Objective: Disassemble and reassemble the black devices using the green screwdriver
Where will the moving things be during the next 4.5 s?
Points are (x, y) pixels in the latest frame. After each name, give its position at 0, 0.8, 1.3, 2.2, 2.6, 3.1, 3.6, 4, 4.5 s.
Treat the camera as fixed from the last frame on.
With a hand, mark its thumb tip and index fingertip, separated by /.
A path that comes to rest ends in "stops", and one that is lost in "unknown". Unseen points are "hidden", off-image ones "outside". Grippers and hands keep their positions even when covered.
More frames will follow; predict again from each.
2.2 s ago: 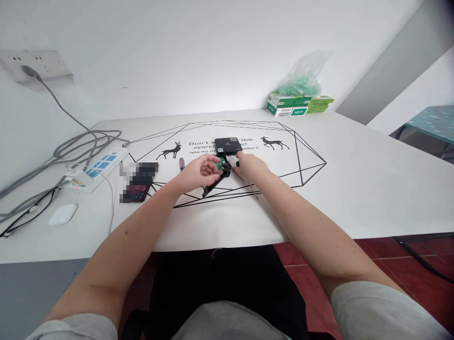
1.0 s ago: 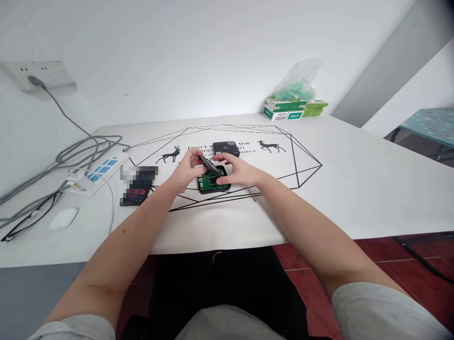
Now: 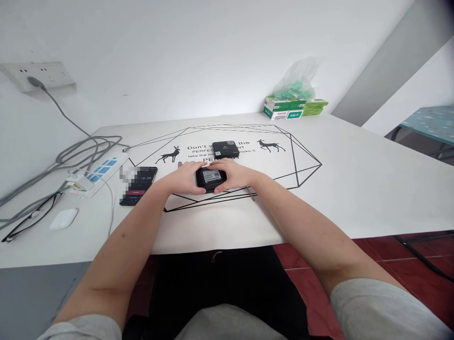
left hand: (206, 193)/(209, 167) (202, 192)/(204, 170) (193, 167)/(192, 165) (190, 165)/(193, 170) (187, 166)/(192, 171) (192, 164)/(194, 170) (191, 166)/(197, 168) (192, 162)/(197, 163) (202, 170)/(203, 168)
right hand: (213, 195)/(204, 170) (218, 187)/(212, 166) stops

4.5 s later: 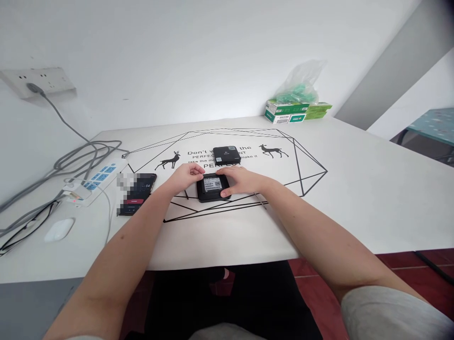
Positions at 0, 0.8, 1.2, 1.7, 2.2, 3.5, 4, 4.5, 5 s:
left hand: (203, 177)/(204, 174) (205, 176)/(204, 173) (211, 192)/(207, 187) (200, 178)/(201, 177) (192, 173)/(196, 177) (212, 174)/(211, 182) (204, 177)/(202, 177) stops
right hand: (219, 197)/(213, 175) (219, 197)/(213, 176) (219, 196)/(214, 177) (219, 196)/(214, 176) (214, 194)/(212, 181) (217, 177)/(215, 181) (227, 175)/(226, 178) (225, 177)/(222, 181) (225, 177)/(221, 181)

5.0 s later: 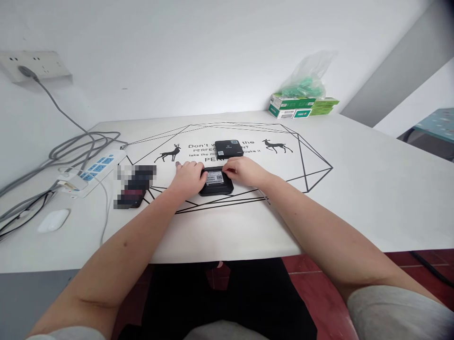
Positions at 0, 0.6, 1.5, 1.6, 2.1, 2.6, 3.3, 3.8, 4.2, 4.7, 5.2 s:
green and black screwdriver: hidden hidden (253, 184) (250, 179) (249, 141) (235, 143) (239, 140) (238, 139) (233, 140) stops
left hand: (204, 172)/(203, 173) (215, 197)/(207, 174) (214, 198)/(210, 170) (215, 198)/(210, 170) stops
right hand: (227, 171)/(222, 175) (221, 193)/(212, 168) (227, 174)/(226, 161) (233, 169)/(236, 161) (249, 131)/(249, 123) (234, 134)/(232, 127) (237, 134)/(236, 127) (236, 137)/(234, 129) (231, 136)/(231, 128) (230, 138)/(229, 130) (231, 140)/(232, 131)

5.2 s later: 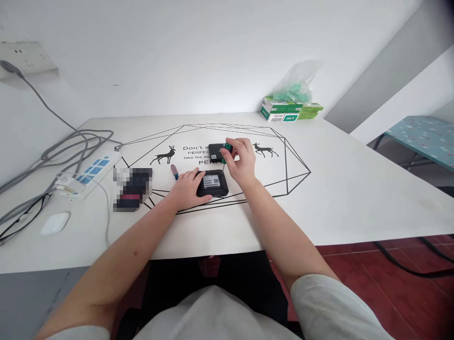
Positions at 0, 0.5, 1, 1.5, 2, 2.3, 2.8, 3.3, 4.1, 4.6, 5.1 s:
left hand: (210, 197)/(204, 173) (210, 196)/(205, 173) (209, 197)/(205, 173) (209, 198)/(207, 173) (207, 190)/(206, 172) (206, 188)/(205, 172) (206, 188)/(205, 172) (208, 189)/(206, 173) (206, 188)/(205, 173) stops
right hand: (223, 150)/(224, 141) (225, 149)/(227, 140) (226, 147)/(228, 139) (219, 150)/(220, 141) (232, 148)/(226, 140) (226, 146)/(232, 138) (227, 150)/(219, 140) (224, 150)/(226, 142) (226, 150)/(220, 144) (218, 153)/(227, 145) (228, 151)/(221, 146)

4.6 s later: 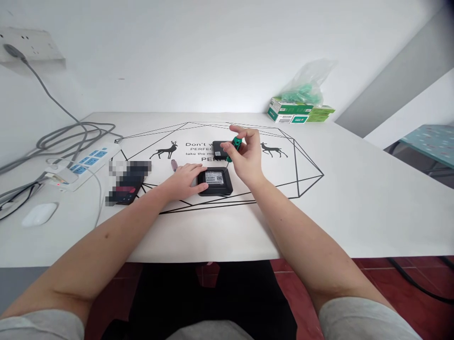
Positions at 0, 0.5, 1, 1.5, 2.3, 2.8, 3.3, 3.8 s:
left hand: (207, 184)/(208, 170) (206, 182)/(207, 170) (206, 181)/(207, 170) (205, 180)/(206, 170) (204, 179)/(204, 170) (203, 180)/(205, 170) (201, 174)/(203, 171) (197, 168)/(198, 167)
right hand: (224, 144)/(234, 137) (235, 142)/(228, 137) (225, 145)/(233, 138) (231, 143)/(228, 137) (225, 145)/(231, 136) (224, 146)/(231, 136) (232, 141)/(232, 136) (234, 143)/(230, 134)

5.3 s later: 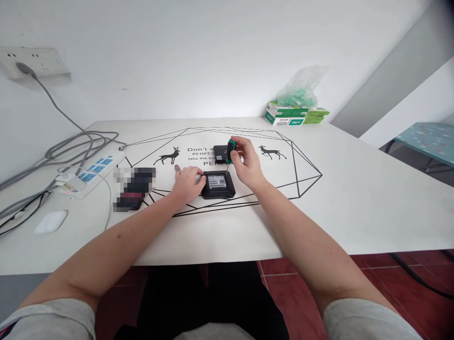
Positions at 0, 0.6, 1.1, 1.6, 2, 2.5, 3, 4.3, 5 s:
green and black screwdriver: (231, 152) (232, 150) (232, 153) (236, 148) (214, 150) (214, 150) (212, 152) stops
left hand: (203, 176)/(203, 177) (201, 176)/(202, 177) (200, 177)/(201, 177) (210, 190)/(207, 175) stops
right hand: (232, 150)/(229, 139) (230, 150)/(231, 138) (227, 152)/(230, 140) (234, 148)/(238, 135) (211, 150)/(213, 135) (211, 150)/(213, 134) (209, 153)/(210, 138) (210, 155)/(209, 139) (211, 157)/(208, 138)

